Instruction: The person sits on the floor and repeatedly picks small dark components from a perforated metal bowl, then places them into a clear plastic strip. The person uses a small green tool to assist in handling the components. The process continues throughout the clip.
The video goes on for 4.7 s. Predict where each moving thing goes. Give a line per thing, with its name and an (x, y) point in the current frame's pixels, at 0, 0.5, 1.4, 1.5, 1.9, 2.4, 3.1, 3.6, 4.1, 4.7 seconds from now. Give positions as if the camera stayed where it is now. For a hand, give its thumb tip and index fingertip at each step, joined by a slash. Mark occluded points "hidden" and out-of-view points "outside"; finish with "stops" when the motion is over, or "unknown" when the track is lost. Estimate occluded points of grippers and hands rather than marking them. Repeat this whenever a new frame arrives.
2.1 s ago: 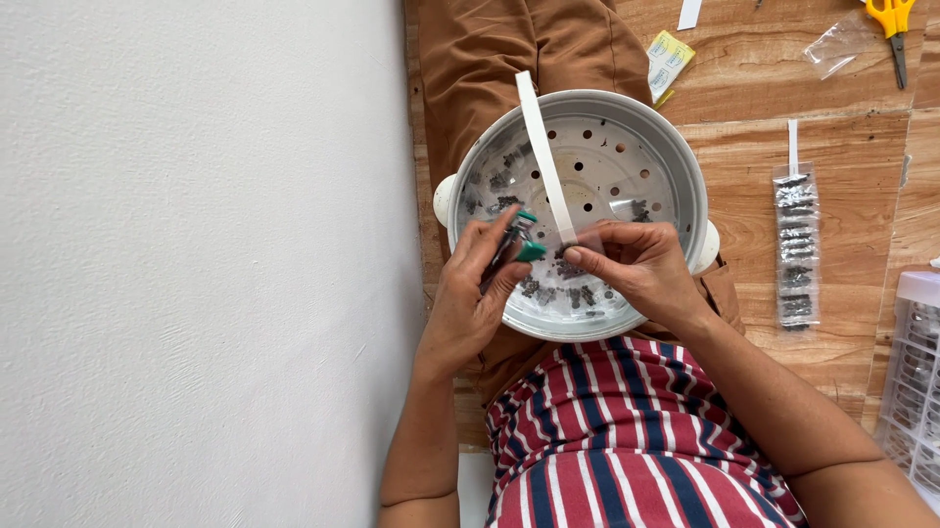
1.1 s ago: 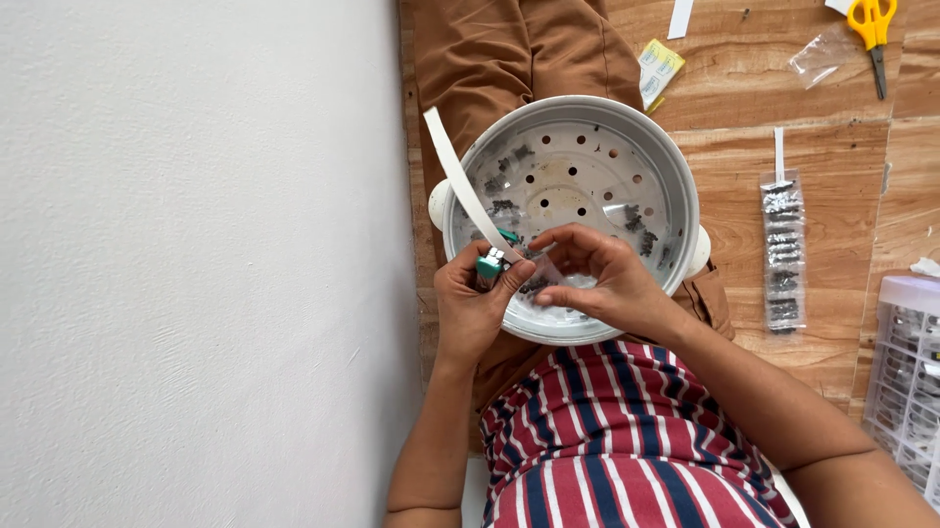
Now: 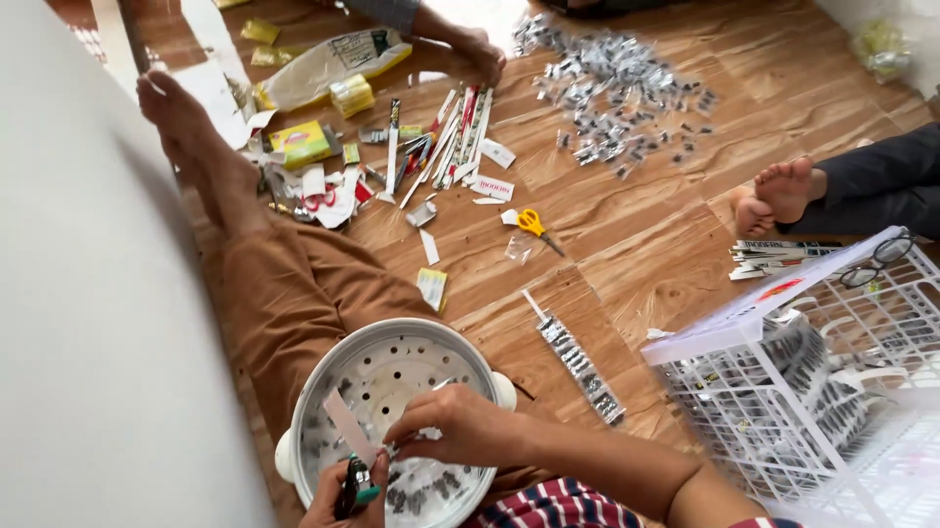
small green stapler: (355, 487) (328, 469) (336, 460) (327, 463) (318, 464) (322, 460) (316, 464) (334, 467) (367, 467) (344, 468)
long white cardboard strip: (351, 427) (273, 409) (321, 410) (309, 417) (298, 405) (306, 393) (338, 393) (336, 377) (314, 389) (308, 397)
small clear packet of dark pieces: (363, 486) (373, 465) hidden hidden hidden hidden hidden hidden hidden hidden
small clear packet of dark pieces: (407, 441) (400, 422) (387, 457) (374, 458) (374, 461) (376, 454) (389, 457) (390, 444) (396, 446) (384, 453)
left hand: (386, 458)/(378, 463) (366, 444)/(350, 458) (371, 454)/(340, 439) (361, 451)/(334, 442) (357, 444)/(325, 442) (363, 445)/(332, 442) (353, 447)/(329, 448) (351, 476)/(320, 429) (382, 473)/(368, 446) (368, 476)/(342, 449)
right hand: (395, 459)/(385, 444) (414, 411)/(404, 412) (381, 447)/(378, 441) (377, 479)/(367, 436) (380, 491)/(374, 464) (371, 463)/(370, 466) (384, 457)/(378, 454) (391, 448)/(384, 442) (392, 456)/(385, 453) (389, 461)/(380, 434)

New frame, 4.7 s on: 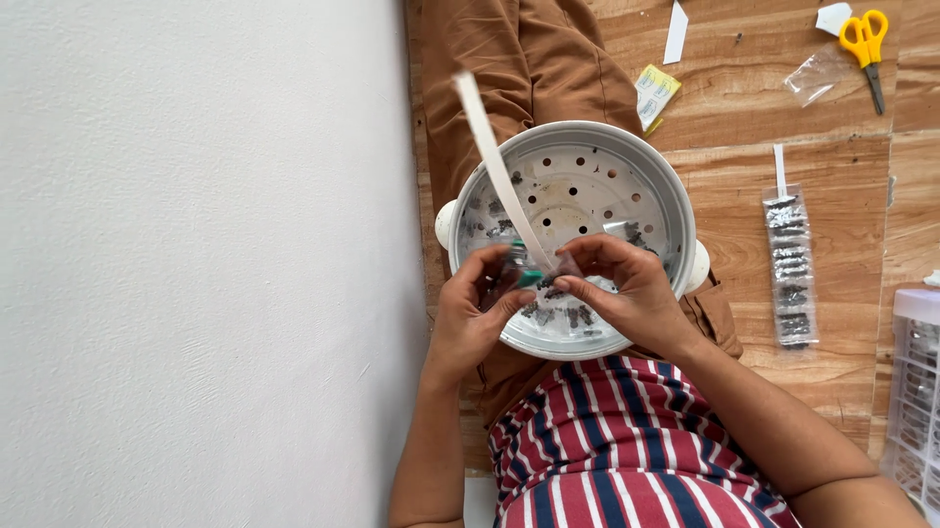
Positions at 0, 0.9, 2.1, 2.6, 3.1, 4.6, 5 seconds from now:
small green stapler: (514, 271) (440, 295) (474, 281) (487, 287) (477, 285) (511, 301) (517, 306)
long white cardboard strip: (499, 179) (427, 210) (451, 194) (474, 208) (460, 195) (481, 201) (486, 217)
small clear packet of dark pieces: (558, 276) (477, 304) (516, 287) hidden hidden hidden hidden
small clear packet of dark pieces: hidden (533, 191) (575, 322) (545, 295) (535, 295) (555, 289) (555, 295)
left hand: (535, 291)/(517, 250) (469, 293)/(462, 289) (506, 275)/(502, 272) (542, 290)/(526, 292) (515, 276)/(508, 297) (541, 320)/(528, 277) (548, 317)/(532, 295)
right hand: (559, 284)/(559, 253) (543, 200)/(535, 186) (589, 324)/(587, 314) (542, 289)/(537, 278) (528, 333)/(523, 303) (543, 297)/(538, 291) (545, 309)/(539, 283)

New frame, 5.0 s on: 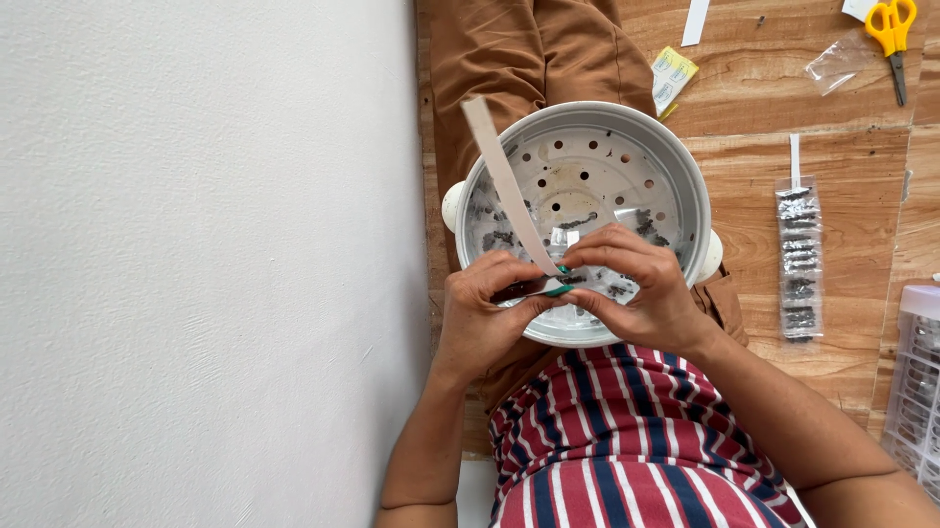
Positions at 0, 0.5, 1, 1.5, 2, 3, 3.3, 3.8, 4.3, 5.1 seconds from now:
small green stapler: (535, 285) (456, 284) (420, 310) (430, 307) (477, 295) (474, 267) (468, 271) (473, 264) (516, 279) (523, 293)
long white cardboard strip: (505, 191) (418, 247) (399, 264) (421, 250) (438, 232) (474, 194) (471, 184) (489, 184) (500, 180) (488, 233)
small clear packet of dark pieces: (574, 274) (515, 286) (474, 305) (483, 304) hidden hidden hidden hidden hidden hidden
small clear packet of dark pieces: hidden hidden hidden hidden (532, 252) (550, 271) (546, 279) (551, 281) (571, 270) (565, 284)
left hand: (566, 297)/(551, 274) (505, 278)/(487, 271) (468, 303)/(454, 296) (474, 303)/(462, 297) (525, 285)/(509, 280) (539, 266)/(514, 249) (529, 259)/(503, 248) (520, 262)/(502, 235) (542, 298)/(525, 246) (544, 304)/(537, 287)
right hand: (563, 289)/(559, 262) (531, 251)/(524, 223) (521, 174)/(514, 174) (530, 171)/(533, 165) (547, 237)/(531, 232) (544, 285)/(536, 255) (534, 308)/(530, 275) (543, 285)/(537, 271) (560, 279)/(555, 268) (552, 310)/(548, 263)

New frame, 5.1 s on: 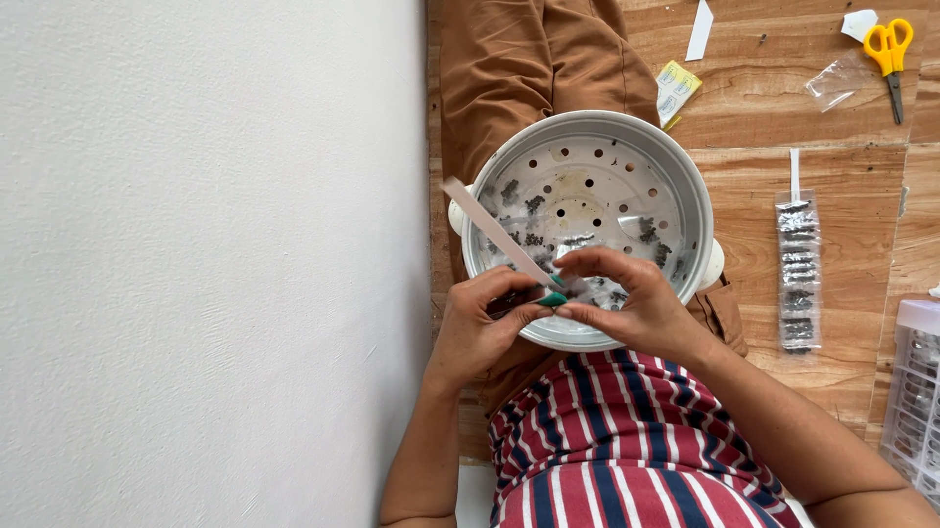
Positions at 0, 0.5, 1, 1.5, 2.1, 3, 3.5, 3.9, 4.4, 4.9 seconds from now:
small green stapler: (532, 293) (448, 302) (430, 300) (486, 288) (498, 278) (498, 282) (521, 269) (547, 275) (529, 317) (445, 305)
long white cardboard strip: (498, 235) (425, 263) (432, 219) (500, 204) (485, 212) (492, 204) (520, 184) (501, 247) (505, 256) (423, 261)
small clear packet of dark pieces: (573, 286) (517, 306) (485, 295) hidden hidden hidden hidden hidden hidden hidden
small clear packet of dark pieces: hidden hidden (532, 193) (564, 254) (571, 272) (572, 279) (588, 263) (594, 266) (574, 307) (516, 313)
left hand: (552, 305)/(546, 288) (504, 294)/(488, 292) (475, 292)/(464, 297) (532, 272)/(520, 270) (554, 263)/(544, 280) (560, 271)/(545, 276) (556, 290)/(534, 230) (573, 296)/(561, 253) (557, 335)/(551, 303) (489, 292)/(490, 294)
right hand: (560, 311)/(556, 265) (535, 211)/(526, 167) (542, 192)/(526, 179) (574, 247)/(573, 240) (560, 306)/(550, 266) (562, 291)/(551, 282) (581, 269)/(570, 258) (578, 276)/(567, 268) (570, 325)/(569, 310) (549, 294)/(553, 266)

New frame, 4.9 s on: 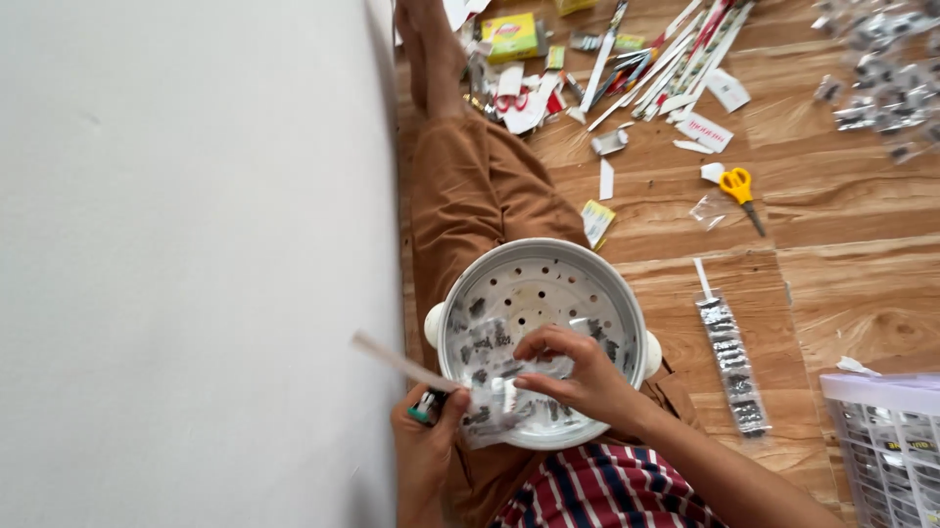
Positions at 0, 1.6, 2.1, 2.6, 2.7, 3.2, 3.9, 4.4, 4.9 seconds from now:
small green stapler: (427, 405) hidden (460, 356) (509, 393) (518, 399) (541, 391) (490, 372) stops
long white cardboard strip: (407, 367) hidden (496, 315) (537, 358) (548, 359) (563, 363) (503, 323) (482, 311) (489, 320)
small clear packet of dark pieces: hidden hidden (539, 281) (558, 350) (568, 361) (595, 370) (551, 391) (542, 371) (544, 378)
right hand: (514, 383)/(515, 360) (490, 363)/(486, 363) (551, 302)/(546, 259) (558, 362)/(552, 323) (564, 365)/(559, 347) (597, 374)/(591, 360) (577, 387)/(577, 391) (541, 402)/(533, 364) (534, 387)/(533, 381)

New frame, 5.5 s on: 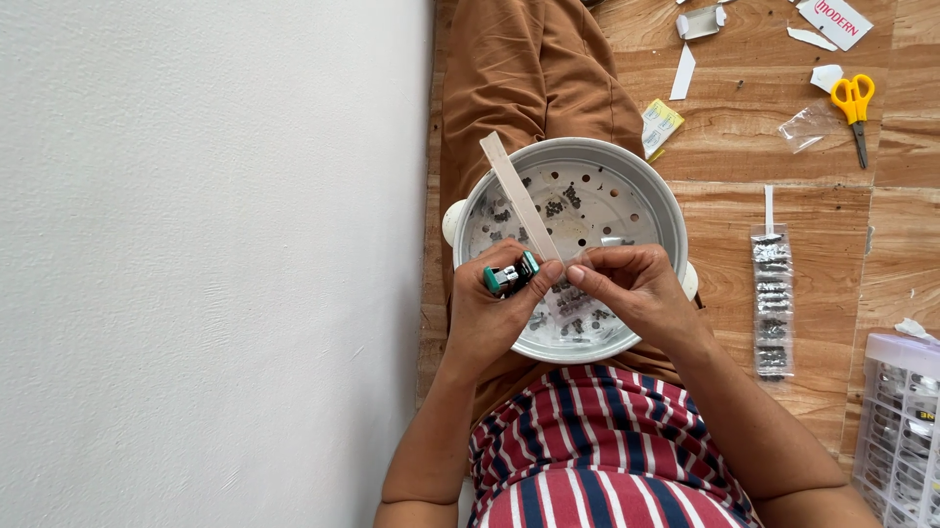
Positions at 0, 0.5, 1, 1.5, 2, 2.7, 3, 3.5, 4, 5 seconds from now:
small green stapler: (510, 274) (498, 274) (492, 272) (520, 274) (546, 279) (485, 308) (430, 298) (440, 314) (451, 283) (468, 273)
long white cardboard strip: (520, 199) (519, 202) (521, 198) (539, 204) (524, 262) (475, 274) (433, 273) (503, 288) (485, 218) (495, 197)
small clear packet of dark pieces: (568, 282) (571, 277) (569, 277) (575, 267) (587, 271) (540, 314) (504, 303) hidden hidden hidden
small clear packet of dark pieces: hidden hidden hidden hidden hidden (559, 196) (559, 196) (564, 231) (542, 258) (546, 270)
left hand: (562, 263)/(551, 275) (552, 263)/(544, 271) (547, 262)/(541, 267) (552, 290)/(530, 219) (563, 296)/(563, 251) (534, 307)/(520, 290) (492, 283)/(480, 285) (496, 307)/(477, 304) (510, 265)/(495, 269) (530, 256)/(504, 238)
right hand: (566, 275)/(561, 280) (558, 289)/(553, 281) (560, 286)/(555, 278) (576, 273)/(572, 263) (575, 279)/(573, 272) (537, 333)/(533, 294) (551, 232)/(544, 214) (566, 250)/(550, 195) (541, 254)/(537, 246) (527, 284)/(527, 274)

